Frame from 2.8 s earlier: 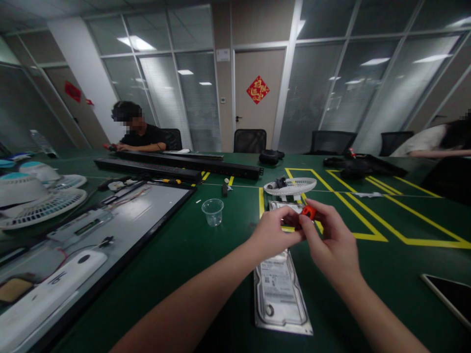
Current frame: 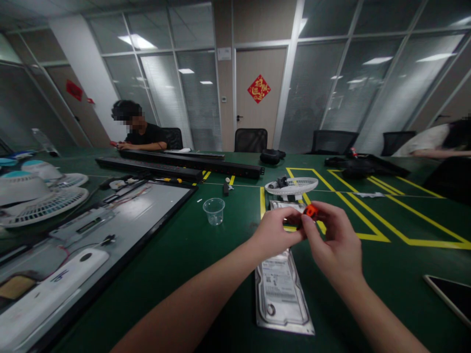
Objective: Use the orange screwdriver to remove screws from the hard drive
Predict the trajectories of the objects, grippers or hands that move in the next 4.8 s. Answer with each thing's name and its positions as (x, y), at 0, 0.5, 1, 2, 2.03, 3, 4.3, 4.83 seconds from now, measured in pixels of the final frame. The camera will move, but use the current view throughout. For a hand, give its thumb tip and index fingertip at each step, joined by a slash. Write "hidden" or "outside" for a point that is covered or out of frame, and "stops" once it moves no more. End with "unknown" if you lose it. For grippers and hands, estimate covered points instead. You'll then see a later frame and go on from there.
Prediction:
left hand: (311, 231)/(309, 226) (309, 229)/(310, 228) (308, 228)/(309, 228) (308, 232)/(308, 227) (308, 232)/(308, 227) (309, 231)/(307, 229) (275, 205)/(273, 208) (253, 237)/(252, 236)

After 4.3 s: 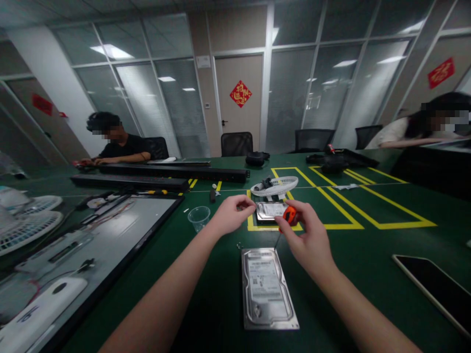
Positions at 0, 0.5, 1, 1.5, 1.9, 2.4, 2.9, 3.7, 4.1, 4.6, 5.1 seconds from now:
orange and black screwdriver: (288, 220) (287, 220) (285, 221) (285, 220) (289, 219) (281, 217) (276, 226) (279, 244) (284, 240) (285, 223) (284, 224)
silver hard drive with white label: (266, 285) (266, 285) (266, 285) (268, 287) (269, 284) (271, 277) stops
left hand: (257, 208)/(257, 211) (241, 241)/(240, 240) (239, 233)/(240, 236) (257, 337)/(255, 330) (262, 345)/(267, 333) (267, 344)/(281, 348) (266, 330)/(267, 332) (249, 260)/(248, 265) (254, 257)/(254, 259) (256, 267)/(256, 268) (256, 270)/(255, 271)
right hand: (280, 217)/(285, 204) (277, 219)/(281, 206) (277, 220)/(281, 206) (277, 220)/(280, 210) (280, 218)/(283, 207) (277, 222)/(275, 218) (272, 230)/(270, 227) (274, 250)/(279, 248) (276, 244)/(283, 242) (272, 222)/(279, 227) (272, 223)/(278, 228)

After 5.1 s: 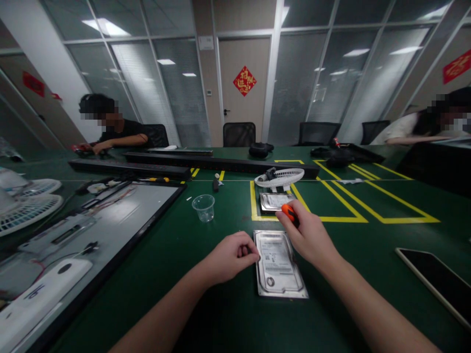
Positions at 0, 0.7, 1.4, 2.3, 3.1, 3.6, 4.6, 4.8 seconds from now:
orange and black screwdriver: (290, 214) (288, 214) (303, 205) (281, 223) (275, 225) (272, 224) (264, 220) (263, 218)
left hand: (260, 258)/(258, 258) (261, 257)/(257, 255) (260, 257)/(257, 255) (260, 251)/(257, 253) (259, 244)/(256, 249) (268, 248)/(263, 241) (265, 246)/(262, 245) (264, 245)/(261, 246)
right hand: (277, 212)/(284, 218) (275, 214)/(281, 218) (296, 206)/(292, 206) (288, 210)/(279, 212) (277, 214)/(270, 215) (269, 215)/(266, 214) (264, 217)/(261, 195) (262, 219)/(258, 196)

